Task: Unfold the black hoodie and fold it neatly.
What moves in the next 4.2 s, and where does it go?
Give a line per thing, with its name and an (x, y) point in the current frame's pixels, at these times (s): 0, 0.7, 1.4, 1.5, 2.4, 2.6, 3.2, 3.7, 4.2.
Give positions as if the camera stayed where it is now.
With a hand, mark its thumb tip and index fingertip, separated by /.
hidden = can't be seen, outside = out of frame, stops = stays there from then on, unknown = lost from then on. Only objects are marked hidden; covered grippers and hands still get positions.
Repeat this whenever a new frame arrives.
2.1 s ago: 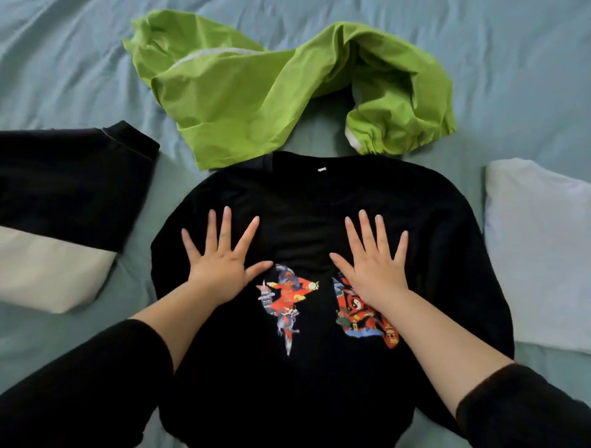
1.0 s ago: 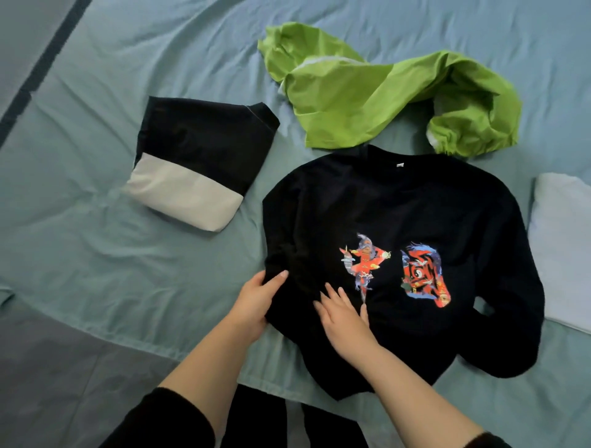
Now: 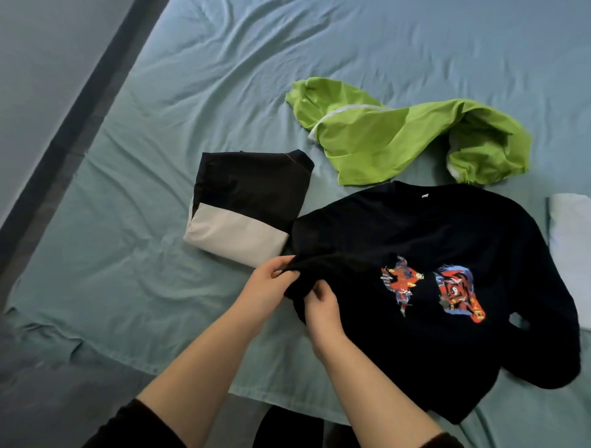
black sweatshirt with colorful print: (425, 291) (409, 291) (422, 298) (421, 296) (445, 314) (425, 305) (432, 312) (434, 312) (480, 320)
left hand: (297, 273)/(305, 260) (220, 229)/(240, 208) (370, 392)/(356, 382) (398, 411)/(374, 386) (366, 372)/(369, 379) (337, 365)/(324, 369) (328, 406)/(335, 386) (419, 387)/(379, 343) outside/(568, 337)
right hand: (304, 285)/(296, 283) (270, 296)/(264, 297) (462, 383)/(458, 385) (480, 390)/(487, 393) (519, 381)/(521, 394) (517, 425)/(511, 422) (512, 444)/(502, 436) (538, 372)/(548, 379) outside

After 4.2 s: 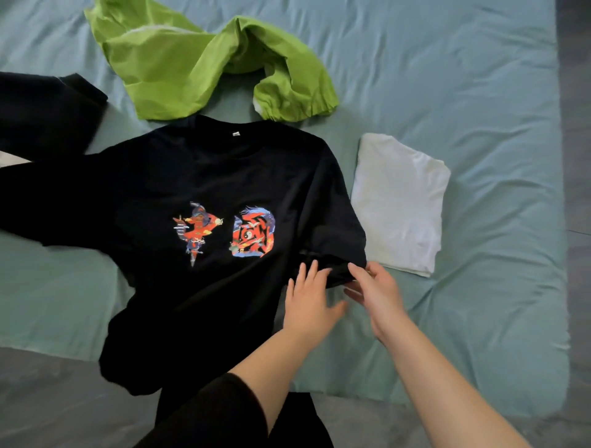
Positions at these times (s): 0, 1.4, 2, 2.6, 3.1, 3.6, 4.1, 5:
black sweatshirt with colorful print: (212, 248) (291, 219) (356, 197) (376, 200) (354, 186) (251, 212) (221, 240) (223, 238)
left hand: (342, 297)/(328, 266) (412, 231)/(403, 211) (443, 237)/(435, 204) (460, 242)/(460, 210) (478, 238)/(448, 213) (372, 198)/(371, 199) (159, 179)/(159, 182) (236, 179)/(226, 145)
right hand: (350, 265)/(348, 269) (570, 258)/(550, 255) (550, 278)/(538, 277) (574, 242)/(554, 235) (520, 245)/(515, 243) (384, 235)/(370, 243) (322, 213)/(308, 221) (312, 226)/(302, 228)

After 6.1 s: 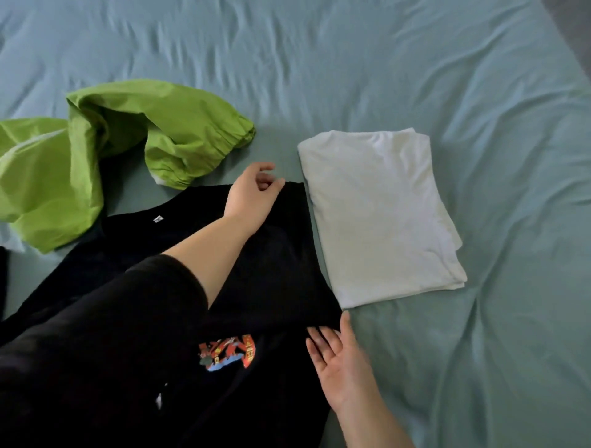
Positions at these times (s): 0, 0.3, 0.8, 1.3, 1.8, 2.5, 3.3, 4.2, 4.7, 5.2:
black sweatshirt with colorful print: (217, 319) (171, 312) (192, 363) (192, 363) (192, 363) (84, 418) outside outside outside outside
left hand: (281, 180)/(275, 170) (257, 267)/(259, 236) (175, 304)/(159, 271) (126, 359)/(107, 319) (74, 423)/(73, 376) outside outside outside outside outside
right hand: (339, 313)/(320, 322) (259, 268)/(258, 256) (233, 276)/(247, 235) (163, 347)/(174, 302) (173, 380)/(189, 331) outside outside outside outside outside

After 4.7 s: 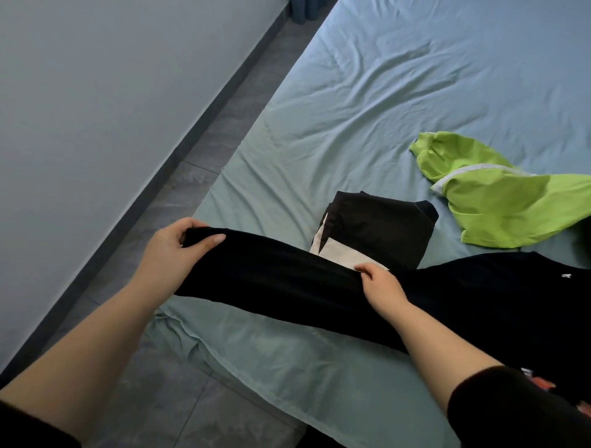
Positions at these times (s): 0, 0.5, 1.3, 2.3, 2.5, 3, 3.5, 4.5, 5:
black sweatshirt with colorful print: (513, 333) (499, 315) (538, 369) (520, 394) (518, 397) (543, 404) (543, 404) (575, 447) outside
left hand: (223, 235)/(214, 238) (219, 249)/(211, 251) (322, 250)/(332, 270) (528, 348)/(517, 313) (532, 350)/(523, 316) (527, 360)/(515, 317) outside/(536, 368) outside outside
right hand: (362, 272)/(353, 267) (369, 262)/(370, 253) (322, 272)/(317, 261) outside outside outside (579, 436)/outside outside outside

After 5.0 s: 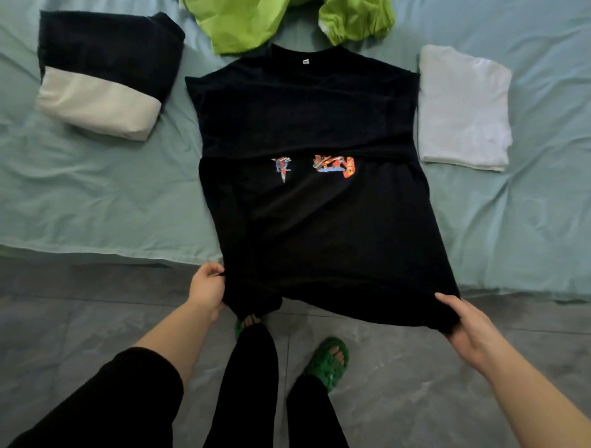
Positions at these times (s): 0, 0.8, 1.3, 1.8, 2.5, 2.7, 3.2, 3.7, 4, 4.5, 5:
black sweatshirt with colorful print: (309, 185) (317, 195) (321, 198) (319, 197) (316, 200) (317, 199) (310, 162) (305, 162) (305, 152) (311, 141) (308, 122)
left hand: (220, 283)/(225, 271) (200, 296)/(191, 282) (209, 287)/(208, 294) (180, 286)/(184, 288) (189, 326)/(184, 327) (180, 309)/(164, 295) (193, 208)/(195, 195) (260, 200)/(255, 179) (257, 170)/(242, 172) (236, 125)/(227, 128) (236, 51)/(223, 53)
right hand: (433, 297)/(428, 293) (427, 301)/(428, 301) (460, 300)/(445, 305) (461, 299)/(462, 306) (463, 319)/(462, 321) (464, 313)/(465, 309) (435, 207)/(431, 200) (371, 201)/(375, 180) (366, 175)/(379, 176) (372, 127)/(387, 130) (379, 58)/(388, 60)

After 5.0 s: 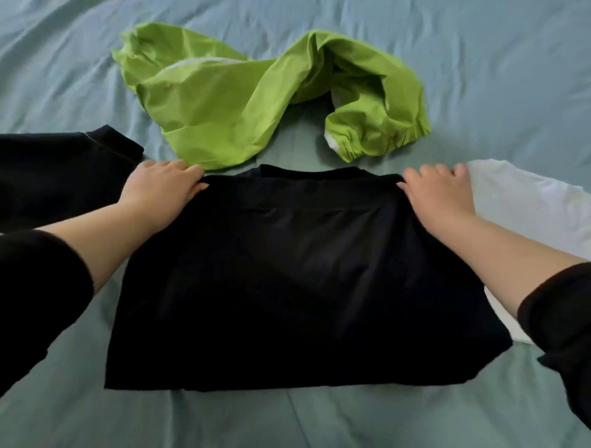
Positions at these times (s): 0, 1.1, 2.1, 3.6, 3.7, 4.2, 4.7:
black sweatshirt with colorful print: (305, 282) (304, 271) (304, 271) (277, 265) (270, 268) (237, 281) (218, 276)
left hand: (206, 181)/(189, 181) (244, 339)/(228, 289) (432, 252)/(424, 214) (389, 224)/(349, 227) (373, 232)/(347, 223) (203, 222)/(208, 211) (160, 226)/(120, 191)
right hand: (406, 182)/(419, 184) (322, 325)/(338, 286) (430, 219)/(452, 193) (341, 343)/(366, 293) (339, 344)/(369, 293) (188, 359)/(211, 297) (168, 308)/(169, 301)

